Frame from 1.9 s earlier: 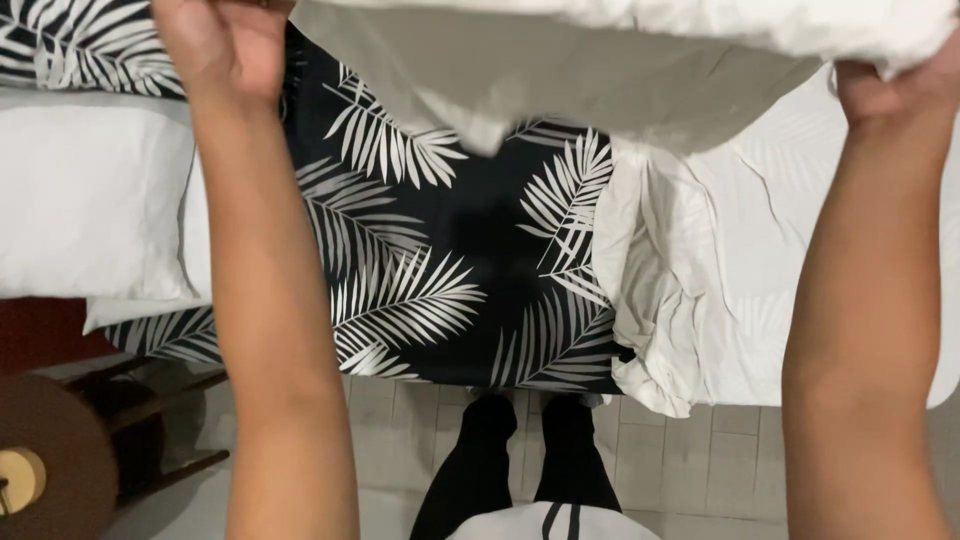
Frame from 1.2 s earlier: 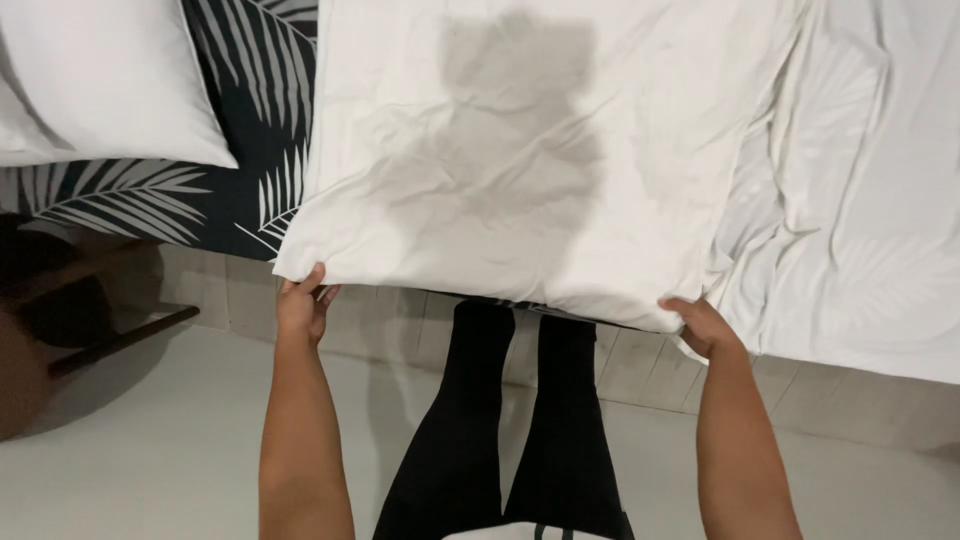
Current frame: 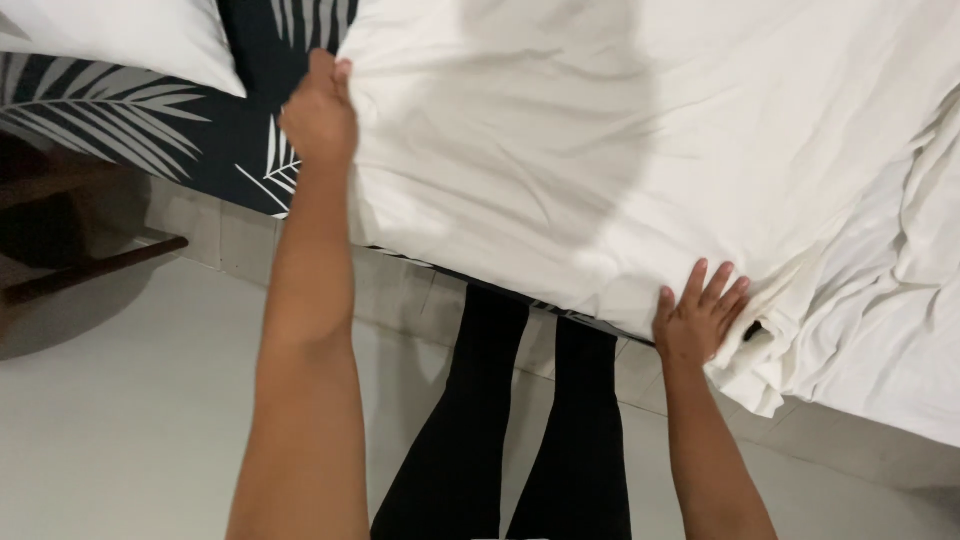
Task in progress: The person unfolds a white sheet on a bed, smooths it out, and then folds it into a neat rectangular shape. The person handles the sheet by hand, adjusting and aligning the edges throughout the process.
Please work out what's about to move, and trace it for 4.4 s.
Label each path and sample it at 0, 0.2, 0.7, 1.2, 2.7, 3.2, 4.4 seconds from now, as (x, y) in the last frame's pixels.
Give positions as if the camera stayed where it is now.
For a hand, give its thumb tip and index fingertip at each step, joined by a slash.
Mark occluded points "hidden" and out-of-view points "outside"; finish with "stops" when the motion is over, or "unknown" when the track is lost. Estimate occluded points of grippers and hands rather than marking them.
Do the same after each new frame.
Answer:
white sheet: (593, 120) (591, 130) (574, 133) (592, 152) (606, 87) (627, 59) (616, 58)
left hand: (351, 63)/(334, 75) (361, 57)/(335, 57) (585, 241)/(587, 202) (354, 155)/(319, 118) (670, 176)/(686, 129) outside outside
right hand: (663, 287)/(697, 259) (668, 291)/(701, 263) (670, 286)/(701, 260) (488, 222)/(489, 184) (741, 204)/(775, 173) (732, 206)/(765, 178) (878, 12)/(930, 14)

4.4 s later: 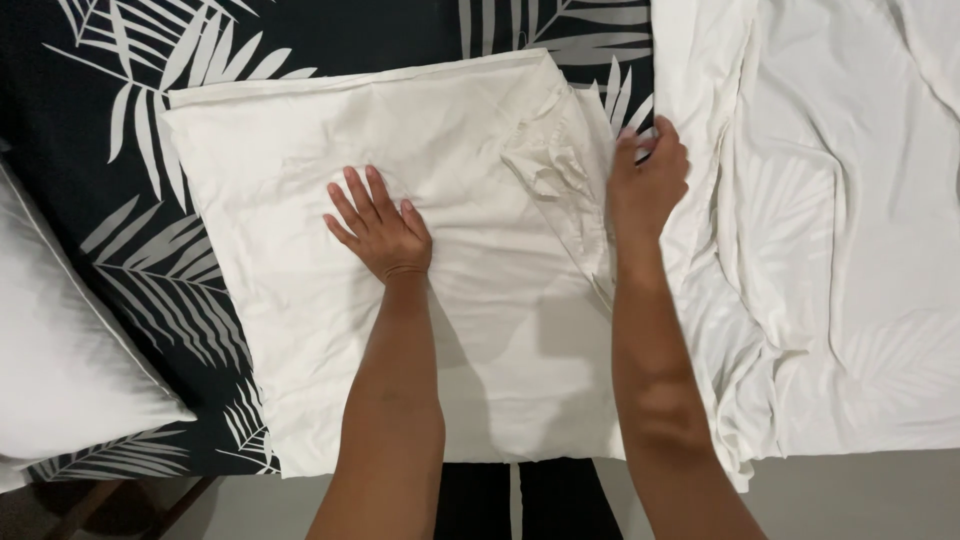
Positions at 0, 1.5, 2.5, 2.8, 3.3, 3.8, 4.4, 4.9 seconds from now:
white sheet: (435, 262) (451, 263) (449, 255) (450, 253) (462, 256) (448, 281) (436, 271) (453, 263)
left hand: (401, 201)/(367, 167) (401, 204)/(369, 171) (401, 201)/(368, 167) (400, 200)/(367, 166) (400, 196)/(366, 162) (533, 209)/(516, 175) (175, 147)/(142, 114) (580, 184)/(591, 137)
right hand: (614, 141)/(656, 120) (697, 95)/(713, 72) (579, 164)/(596, 149) (542, 187)/(554, 180) (535, 197)/(536, 166) (618, 132)/(645, 90) (634, 124)/(662, 79) (636, 129)/(666, 87)

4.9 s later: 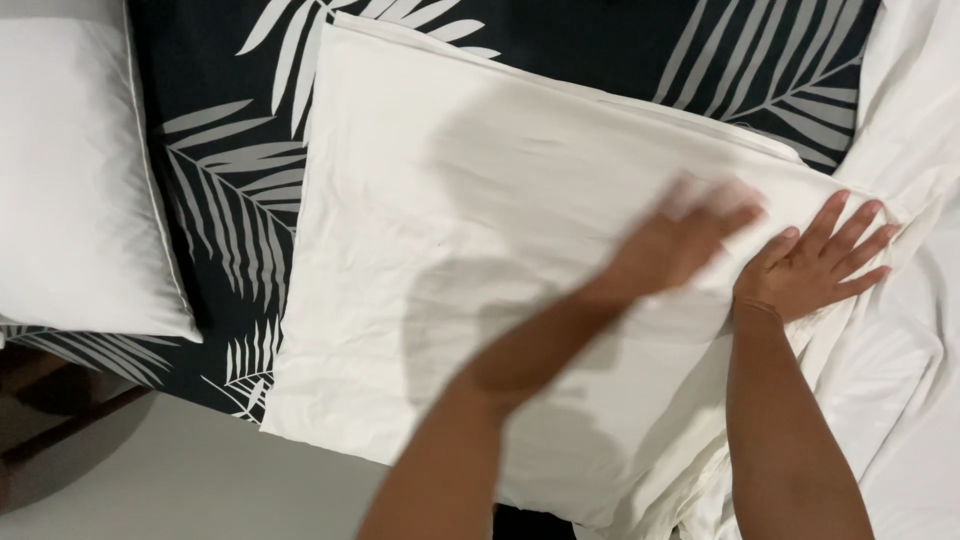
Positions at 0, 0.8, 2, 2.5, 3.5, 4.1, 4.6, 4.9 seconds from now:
white sheet: (540, 270) (523, 267) (566, 266) (545, 254) (514, 300) (515, 276) (523, 260) (541, 255)
left hand: (714, 250)/(752, 211) (673, 306)/(690, 263) (415, 207)/(382, 178) (508, 307)/(498, 272) (425, 278)/(393, 250) (327, 319)/(300, 291) (302, 321)/(288, 325) (329, 220)/(291, 208)
right hand: (797, 221)/(844, 191) (799, 219)/(845, 187) (734, 330)/(773, 302) (733, 318)/(766, 285) (665, 410)/(698, 383) (665, 398)/(695, 368) (678, 382)/(705, 369) (726, 300)/(775, 310)

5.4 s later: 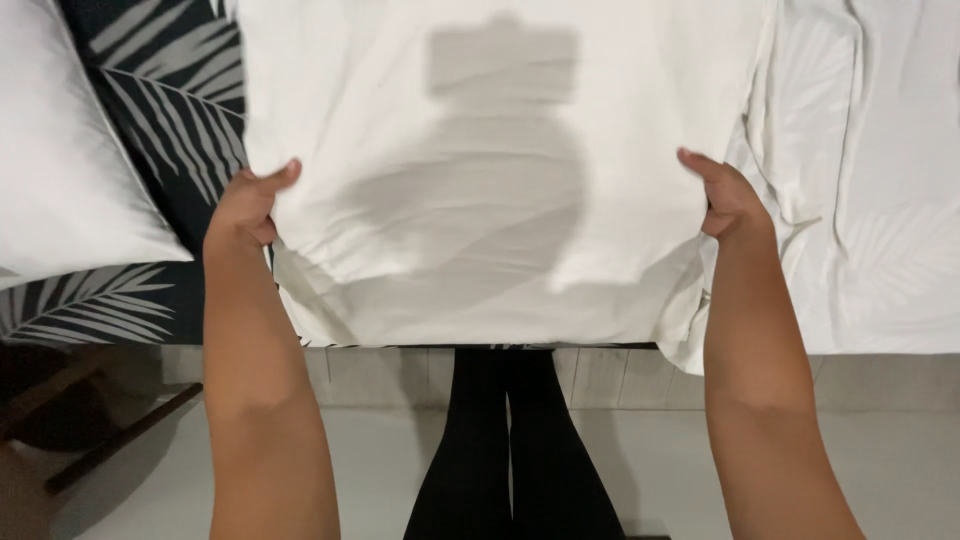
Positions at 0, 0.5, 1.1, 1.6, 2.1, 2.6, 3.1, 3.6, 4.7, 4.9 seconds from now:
white sheet: (495, 158) (500, 189) (495, 260) (494, 262) (482, 37) (470, 106) (467, 187) (464, 182) (453, 169) (458, 172)
left hand: (294, 159)/(285, 152) (215, 240)/(210, 190) (270, 318)/(278, 309) (270, 312)/(279, 307) outside (213, 268)/(205, 256) (278, 283)/(275, 301) (256, 173)/(250, 175) (525, 159)/(510, 120) (605, 196)/(601, 149)
right hand: (678, 152)/(670, 159) (780, 176)/(790, 206) (710, 283)/(693, 280) (700, 297)/(673, 296) outside (746, 186)/(756, 188) (678, 230)/(702, 236) (680, 132)/(672, 145) (608, 142)/(619, 115) (618, 129)/(648, 95)

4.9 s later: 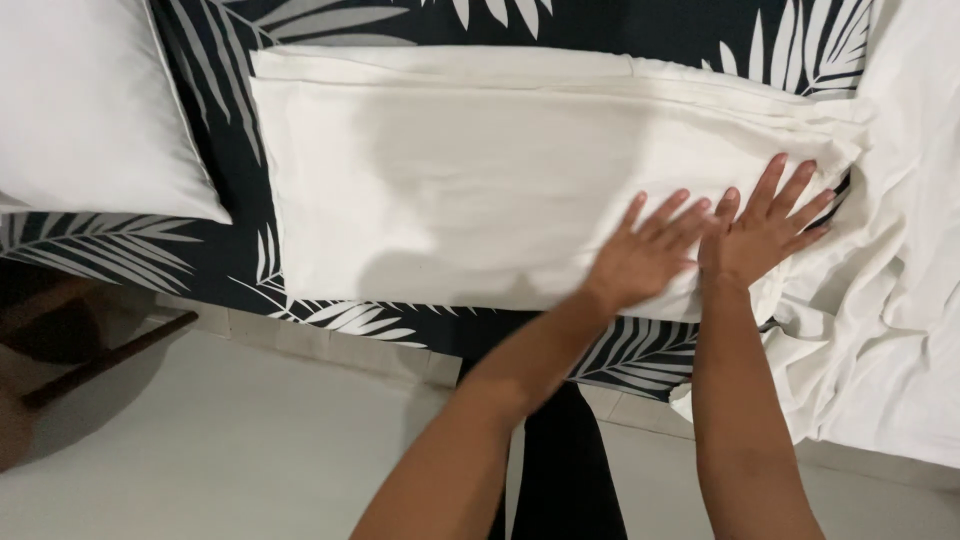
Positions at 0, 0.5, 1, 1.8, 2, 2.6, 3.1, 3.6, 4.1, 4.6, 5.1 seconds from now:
white sheet: (533, 183) (539, 188) (550, 184) (537, 173) (531, 180) (542, 195) (520, 184) (527, 193) (513, 196) (473, 188) (505, 190)
left hand: (690, 261)/(705, 210) (367, 109)/(342, 65) (361, 100)/(334, 57) (332, 97)/(299, 52) (320, 105)/(283, 63) (403, 139)/(362, 104) (499, 253)/(491, 210) (331, 241)/(299, 208) (332, 229)/(296, 198) (556, 169)/(564, 117) (278, 131)/(240, 104)
right hand: (730, 188)/(778, 158) (568, 212)/(591, 173) (775, 152)/(824, 113) (778, 146)/(821, 107) (549, 213)/(575, 170) (723, 280)/(761, 250) (704, 272)/(745, 242) (435, 293)/(426, 257) (684, 155)/(728, 115) (685, 161)/(728, 123) (698, 157)/(742, 119)

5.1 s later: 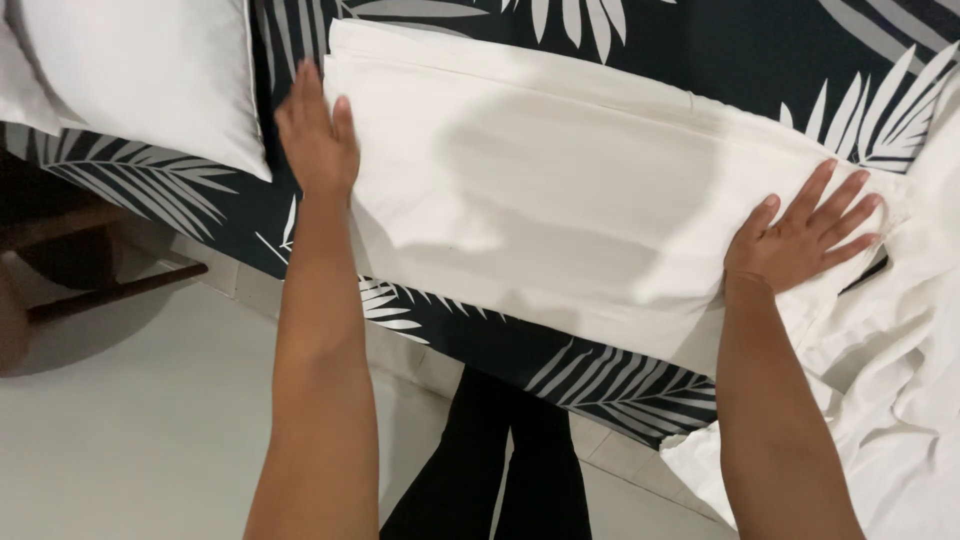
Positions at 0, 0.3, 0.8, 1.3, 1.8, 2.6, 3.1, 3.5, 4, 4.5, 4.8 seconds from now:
white sheet: (570, 195) (573, 214) (741, 285) (729, 239) (725, 245) (564, 265) (575, 265) (576, 273) (560, 266) (572, 266) (552, 251)
left hand: (348, 100)/(315, 66) (356, 211)/(341, 209) (673, 348)/(652, 275) (818, 362)/(834, 312) (615, 253)/(591, 239) (539, 349)/(537, 315) (660, 189)/(687, 153) (674, 193)/(675, 168) (554, 228)/(562, 182) (528, 206)/(528, 164) (639, 261)/(641, 217)
right hand: (780, 191)/(833, 159) (720, 219)/(780, 178) (773, 352)/(757, 313) (862, 326)/(813, 298) (750, 346)/(778, 344) (647, 334)/(666, 311) (636, 329)/(669, 305) (695, 331)/(714, 318) (660, 318)/(681, 290) (649, 224)/(672, 186) (669, 226)/(691, 190)

